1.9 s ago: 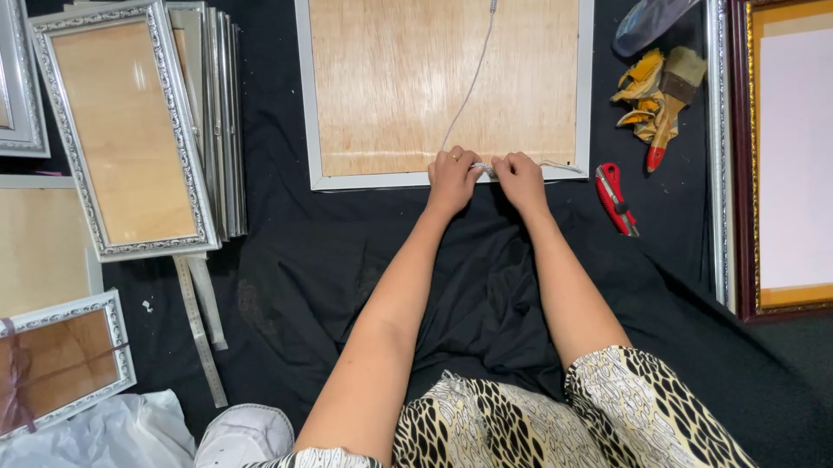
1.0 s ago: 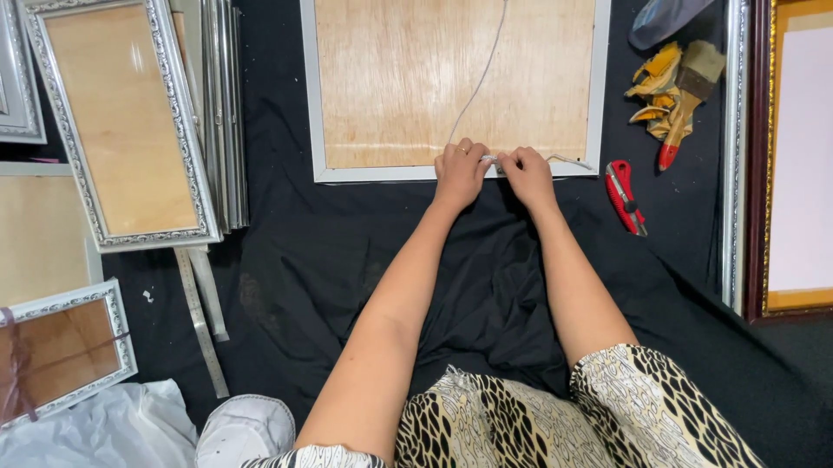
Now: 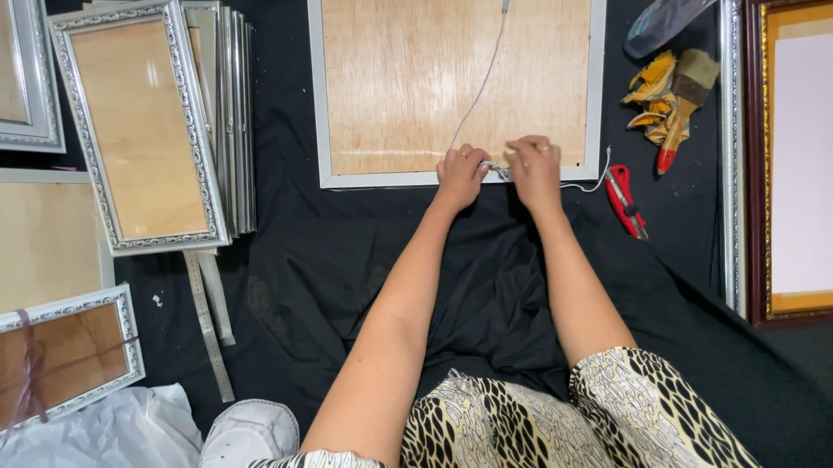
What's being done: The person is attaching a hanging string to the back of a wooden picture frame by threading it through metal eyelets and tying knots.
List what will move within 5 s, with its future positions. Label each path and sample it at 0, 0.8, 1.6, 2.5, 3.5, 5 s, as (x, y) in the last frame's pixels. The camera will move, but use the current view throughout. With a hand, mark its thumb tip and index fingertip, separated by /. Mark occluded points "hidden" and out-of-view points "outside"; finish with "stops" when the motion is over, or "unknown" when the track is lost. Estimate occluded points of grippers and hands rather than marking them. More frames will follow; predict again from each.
gray-white hanging string: (461, 126) (460, 129) (461, 127) (459, 128) (460, 128) (452, 145)
left hand: (488, 166)/(488, 164) (489, 163)/(488, 163) (487, 164)/(487, 164) (487, 164)/(488, 162) (488, 162)/(488, 160) (469, 188)/(470, 178)
right hand: (512, 154)/(507, 145) (524, 139)/(522, 158) (496, 165)/(501, 165) (511, 162)/(518, 161) (520, 143)/(521, 160) (502, 186)/(501, 176)

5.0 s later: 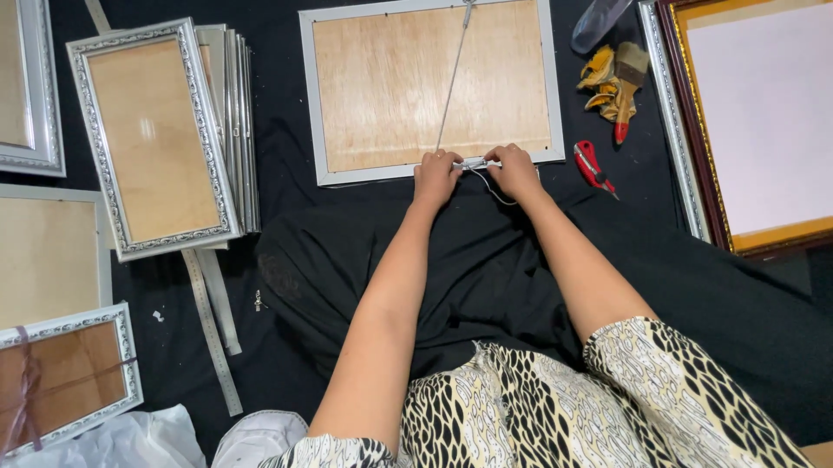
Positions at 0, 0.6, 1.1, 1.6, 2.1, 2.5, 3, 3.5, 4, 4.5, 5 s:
right hand: (489, 166)/(487, 158) (472, 167)/(471, 162) (475, 161)/(480, 162) (524, 108)/(524, 124) (481, 157)/(472, 142) (470, 163)/(468, 150) (477, 147)/(484, 153) (472, 157)/(473, 155) (489, 135)/(484, 137) (528, 112)/(530, 117) (464, 163)/(460, 154)

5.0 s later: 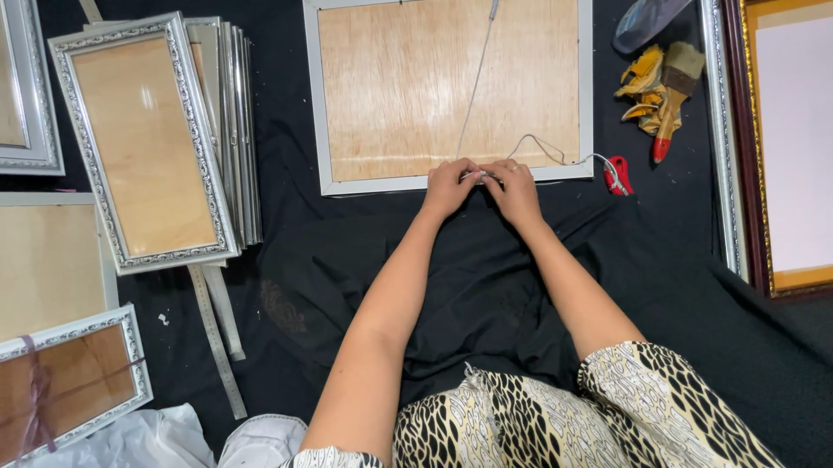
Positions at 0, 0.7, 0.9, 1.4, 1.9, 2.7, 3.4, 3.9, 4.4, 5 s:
gray-white hanging string: (461, 144) (457, 140) (457, 143) (458, 143) (459, 142) (461, 142) (460, 143) (464, 137) (436, 134) (495, 127)
left hand: (480, 173)/(479, 174) (488, 176)/(490, 172) (487, 174)/(489, 173) (481, 173)/(481, 174) (478, 172)/(480, 172) (480, 174)/(478, 173) (472, 170)/(470, 171) (459, 153)/(465, 158) (407, 132)/(413, 134) (485, 160)/(488, 164)
right hand: (483, 178)/(479, 168) (486, 177)/(494, 176) (491, 180)/(499, 187) (562, 124)/(561, 144) (494, 180)/(496, 164) (545, 130)/(536, 142) (625, 120)/(615, 127) (500, 174)/(503, 154) (534, 149)/(535, 148) (512, 129)/(510, 125)

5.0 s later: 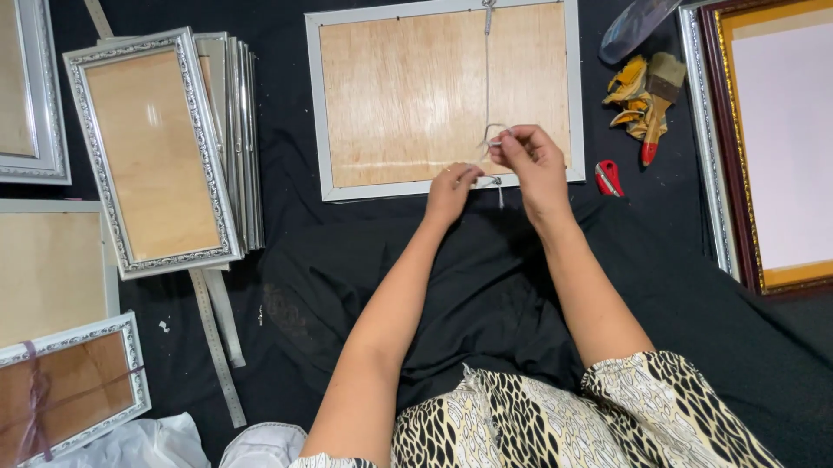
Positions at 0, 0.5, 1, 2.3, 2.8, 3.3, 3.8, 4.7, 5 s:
white picture frame with plywood back: (445, 95) (444, 95) (446, 93) (429, 77) (428, 82) (428, 85) (420, 94) (463, 175) (457, 162)
gray-white hanging string: (488, 134) (403, 102) (414, 93) stops
left hand: (480, 168)/(482, 172) (432, 179)/(395, 147) (474, 192)/(449, 194) (324, 147)/(289, 145) (319, 146)/(285, 145) (351, 148)/(313, 176) (388, 164)/(374, 163) (367, 205)/(360, 165) (366, 167)/(360, 139)
right hand: (505, 136)/(503, 133) (565, 166)/(581, 156) (561, 166)/(586, 149) (532, 172)/(553, 159) (538, 156)/(550, 167) (540, 138)/(543, 142) (513, 165)/(511, 170) (587, 137)/(544, 143) (550, 164)/(537, 159)

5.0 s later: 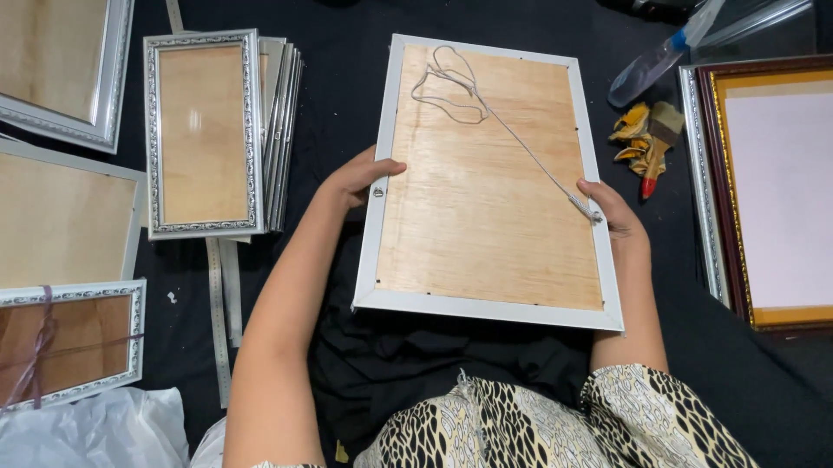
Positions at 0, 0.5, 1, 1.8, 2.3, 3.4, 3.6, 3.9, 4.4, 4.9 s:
white picture frame with plywood back: (488, 175) (480, 168) (466, 167) (448, 162) (431, 165) (506, 109) (501, 108) (495, 105) (479, 101) (479, 107)
left hand: (409, 163)/(403, 143) (406, 131)/(392, 120) (380, 136)/(363, 115) (389, 249)/(339, 249) (364, 253)/(319, 241) (396, 136)/(371, 124) (394, 137)/(372, 126) (388, 141)/(367, 127) (424, 155)/(412, 136) (419, 180)/(416, 167)
right hand: (577, 182)/(564, 178) (552, 196)/(550, 201) (530, 194)/(530, 210) (501, 188)/(498, 202) (566, 143)/(563, 157) (594, 175)/(599, 183) (585, 176)/(589, 182) (576, 178)/(577, 186) (549, 186)/(544, 193) (553, 192)/(548, 200)

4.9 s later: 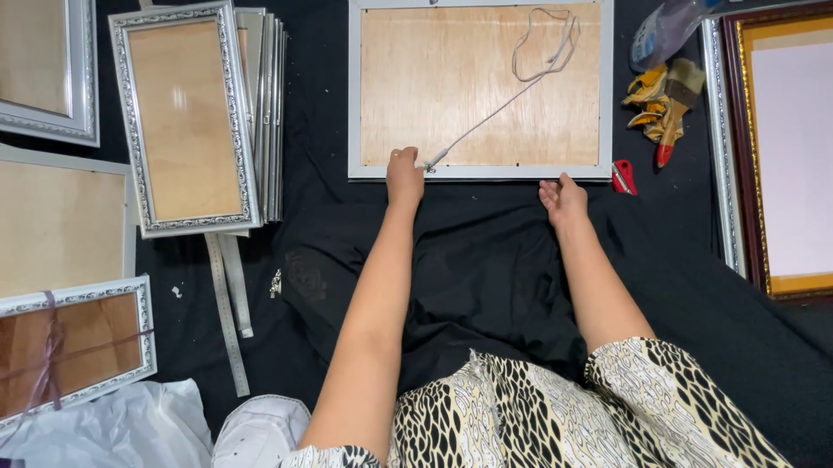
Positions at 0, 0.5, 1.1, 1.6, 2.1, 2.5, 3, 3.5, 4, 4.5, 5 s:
gray-white hanging string: (539, 65) (537, 80) (537, 79) (538, 81) (537, 81) (536, 77) (539, 79) stops
left hand: (418, 169)/(414, 154) (443, 182)/(437, 176) (441, 171)/(438, 173) (437, 167)/(443, 169) (434, 187)/(435, 173) (439, 187)/(435, 173) (442, 184)/(443, 175) (451, 178)/(453, 174) (452, 180)/(449, 174) (449, 178)/(448, 175) (450, 176)/(449, 167)
right hand: (563, 172)/(557, 180) (571, 179)/(570, 188) (460, 175)/(446, 156) (445, 174)/(455, 175) (448, 180)/(447, 176) (454, 183)/(452, 177) (456, 182)/(455, 175) (466, 177)/(464, 177) (463, 172)/(461, 156) (461, 176)/(457, 159) (456, 149)/(461, 150)

